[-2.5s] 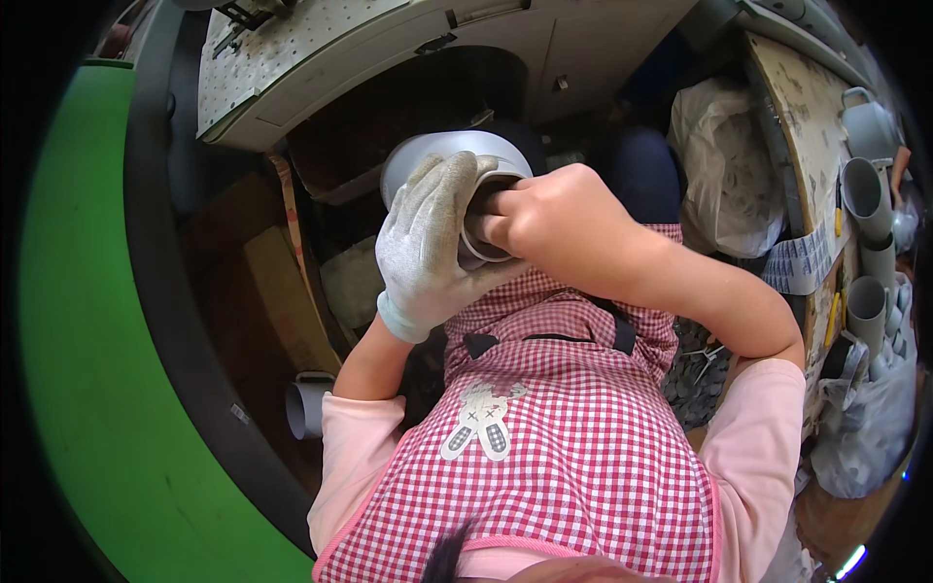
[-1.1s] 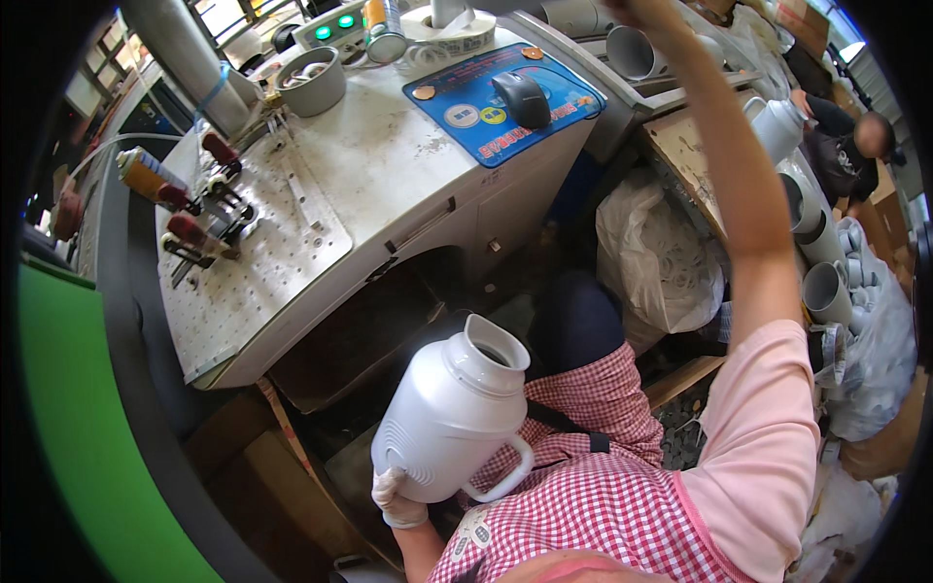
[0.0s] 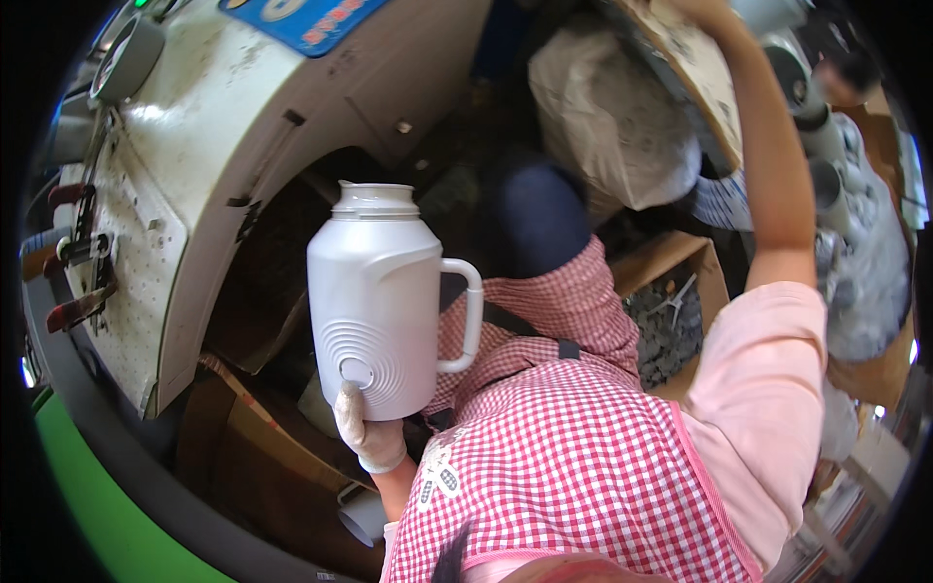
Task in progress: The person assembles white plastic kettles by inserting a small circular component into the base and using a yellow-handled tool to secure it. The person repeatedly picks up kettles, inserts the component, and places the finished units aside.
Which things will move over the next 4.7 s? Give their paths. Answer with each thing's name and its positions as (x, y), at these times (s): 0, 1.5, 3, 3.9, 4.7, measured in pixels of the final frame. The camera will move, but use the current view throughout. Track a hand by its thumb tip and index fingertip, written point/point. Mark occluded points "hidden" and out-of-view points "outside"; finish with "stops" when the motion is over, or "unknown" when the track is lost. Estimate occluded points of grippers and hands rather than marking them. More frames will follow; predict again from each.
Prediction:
white plastic kettle body: (376, 306) (429, 295) (448, 302) (410, 312) (407, 311)
small gray disc: hidden (474, 343) (488, 339) (446, 348) (425, 344)
left hand: (354, 384)/(357, 353) (470, 365)/(452, 332) (472, 349)/(457, 320) (439, 363)/(416, 338) (431, 349)/(399, 319)
right hand: outside (487, 345)/(474, 317) (494, 335)/(515, 331) (462, 354)/(468, 285) (477, 256)/(489, 244)

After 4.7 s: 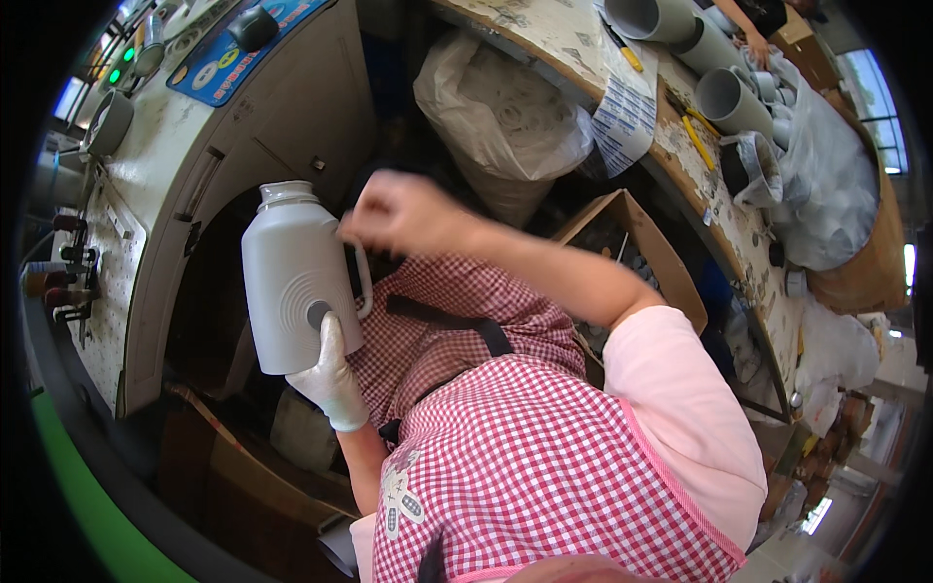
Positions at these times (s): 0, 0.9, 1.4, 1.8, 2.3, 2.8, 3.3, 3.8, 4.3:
white plastic kettle body: (299, 284) (327, 258) (323, 267) (320, 269) (333, 270) (321, 260) (314, 276) (314, 270) (321, 288)
small gray disc: (319, 315) (319, 292) (319, 298) (317, 297) (336, 320) (311, 314) (302, 289) (317, 271) (332, 277)
yellow-handled knife: (622, 48) (459, 308) (454, 351) (454, 353) (462, 204) (420, 229) (456, 210) (343, 260) (382, 236)
left hand: (322, 316)/(296, 295) (314, 313)/(317, 290) (318, 322)/(317, 297) (312, 314)/(316, 289) (339, 324)/(330, 301) (310, 314)/(297, 293) (305, 300)/(302, 284) (326, 269)/(315, 256) (338, 300)/(336, 275)
right hand: (347, 227)/(369, 225) (407, 279)/(366, 255) (377, 309)/(334, 283) (378, 310)/(335, 284) (420, 131)/(411, 114) (361, 182)/(372, 129) (399, 120)/(386, 139) (366, 255)/(335, 238) (378, 286)/(337, 275)

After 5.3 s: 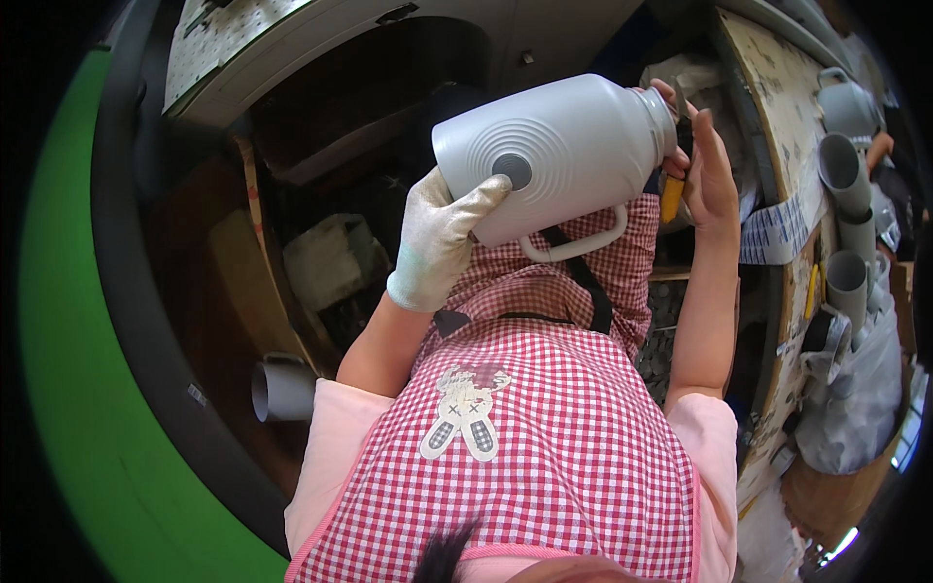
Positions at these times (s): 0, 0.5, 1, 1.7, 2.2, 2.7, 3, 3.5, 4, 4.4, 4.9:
white plastic kettle body: (547, 153) (570, 123) (606, 125) hidden outside hidden hidden hidden hidden hidden hidden
white plastic kettle body: (283, 391) (283, 391) (283, 391) (283, 391) (283, 391) (283, 391) (283, 391) (247, 278) (561, 222) (561, 207) (437, 165)
small gray disc: (510, 171) (523, 137) (545, 140) hidden hidden hidden hidden hidden hidden hidden hidden
yellow-handled knife: (675, 175) (729, 145) (724, 200) hidden hidden hidden hidden hidden (840, 201) (804, 195) (733, 116)
white plastic sprue: hidden hidden hidden hidden hidden hidden hidden hidden (500, 94) (507, 141) (420, 195)
left hand: (509, 174)/(506, 159) (535, 130)/(518, 116) (450, 118)/(478, 97) unknown
right hand: (695, 108)/(671, 92) (676, 119)/(694, 92) (728, 128)/(727, 104) (807, 157)/(821, 158) (746, 133)/(738, 121) (740, 144)/(729, 127) (742, 162)/(728, 141) (583, 131)/(533, 141) (536, 240)/(551, 131) (820, 200)/(821, 194) (742, 144)/(711, 134)

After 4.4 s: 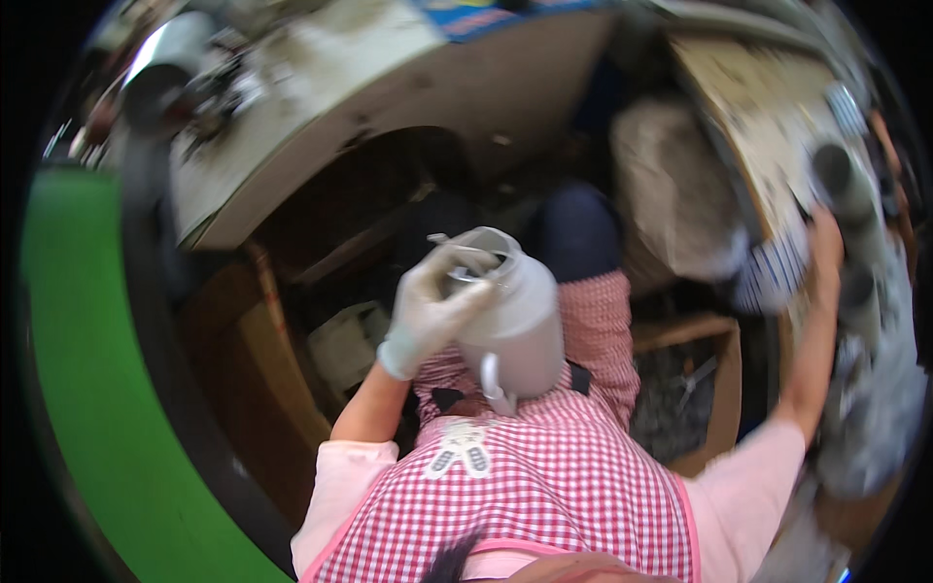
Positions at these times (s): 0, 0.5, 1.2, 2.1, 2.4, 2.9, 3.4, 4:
white plastic kettle body: (507, 321) (378, 324) (386, 327) (326, 241) (338, 249) (377, 267) (408, 309) (399, 324)
yellow-handled knife: (803, 213) (674, 190) (467, 349) (714, 186) (791, 178) (797, 200) stops
white plastic sprue: (458, 262) (378, 337) (467, 377) (366, 270) hidden hidden hidden hidden
left hand: (483, 288)/(483, 271) (409, 355)/(375, 328) (467, 363)/(451, 351) (370, 263)/(338, 251) (272, 268)/(265, 257) (321, 280)/(256, 235) (470, 342)/(365, 258) (480, 361)/(400, 280)
right hand: (821, 212)/(822, 204) (703, 205)/(672, 197) (479, 318)/(513, 343) (730, 156)/(700, 150) (794, 183)/(803, 174) (694, 212)/(694, 203) (503, 332)/(458, 320) (474, 361)/(452, 347)

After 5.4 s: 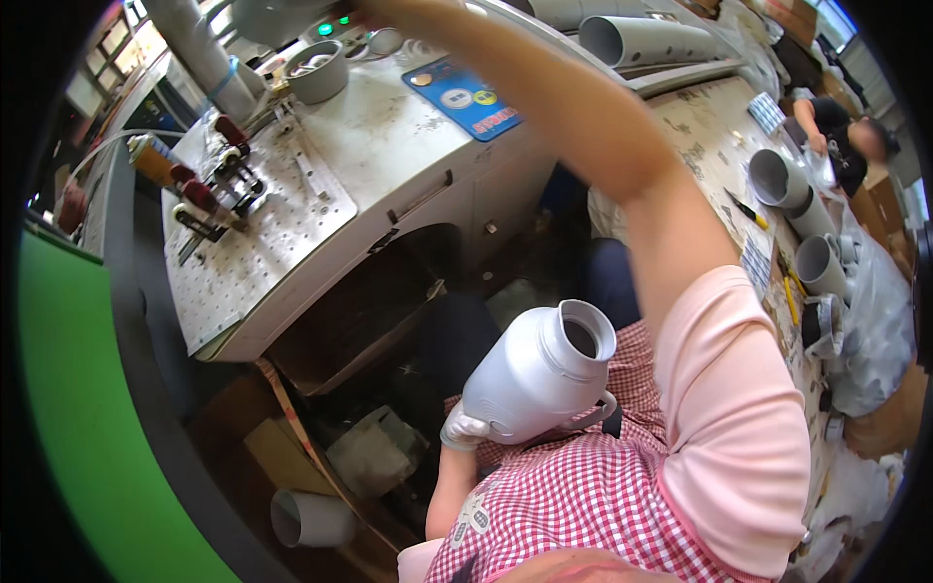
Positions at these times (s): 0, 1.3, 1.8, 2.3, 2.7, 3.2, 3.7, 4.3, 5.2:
white plastic kettle body: (536, 372) (544, 363) (538, 341) (529, 344) (525, 341) (527, 342) (517, 339) (507, 332) (505, 330)
small gray disc: hidden hidden hidden (641, 354) (554, 371) (554, 375) (523, 371) (481, 360) (495, 359)
yellow-handled knife: (749, 213) (749, 213) (749, 213) (749, 213) (749, 213) (749, 213) (749, 213) (732, 196) hidden
left hand: (478, 427)/(495, 383) (493, 417)/(499, 379) (497, 390)/(507, 363) (527, 396)/(525, 372) (544, 385)/(530, 363) (547, 384)/(528, 364) (510, 383)/(500, 357) (486, 373)/(483, 353) (513, 395)/(499, 362)
right hand: (310, 17)/(312, 23) (618, 69)/(617, 64) (664, 380)/(667, 370) (647, 355)/(639, 328) (562, 371)/(563, 372) (563, 366)/(581, 370) (531, 369)/(566, 347) (735, 186)/(733, 172) (562, 380)/(540, 350)

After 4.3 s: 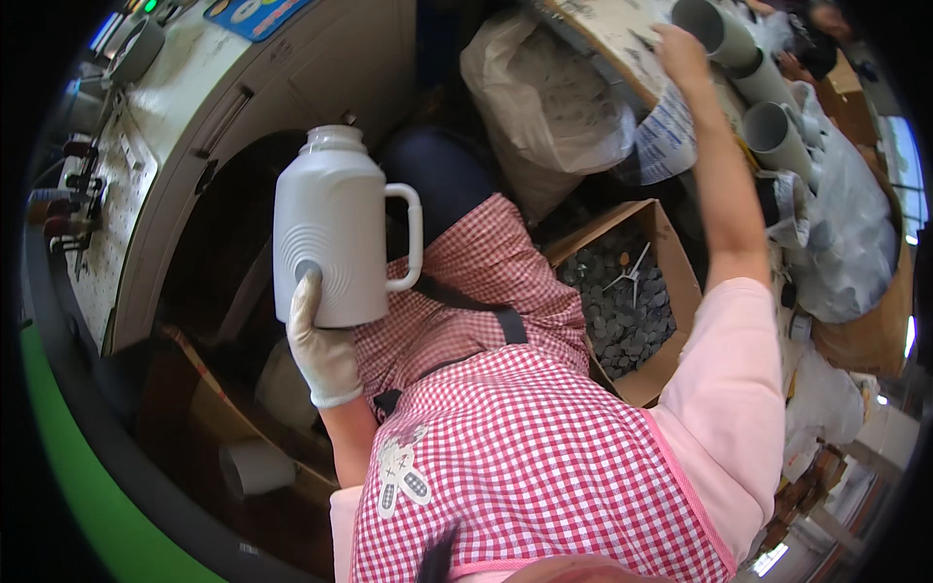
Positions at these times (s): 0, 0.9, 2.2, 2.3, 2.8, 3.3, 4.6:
white plastic kettle body: (332, 233) (336, 231) (340, 245) (342, 256) (348, 261) (357, 251) hidden
small gray disc: (308, 273) (331, 266) (335, 256) (350, 251) (359, 245) (375, 227) hidden
yellow-handled knife: (650, 45) hidden (489, 203) (465, 287) hidden hidden (669, 34)
left hand: (313, 287)/(312, 263) (363, 303)/(330, 269) (325, 289)/(333, 272) (344, 283)/(356, 261) (358, 274)/(371, 256) (383, 250)/(396, 264) unknown
right hand: (653, 33)/(649, 20) (390, 281)/(354, 249) (449, 115)/(432, 135) (415, 219)/(413, 227) (417, 263)/(368, 242) (405, 245)/(371, 223) (650, 36)/(678, 32)

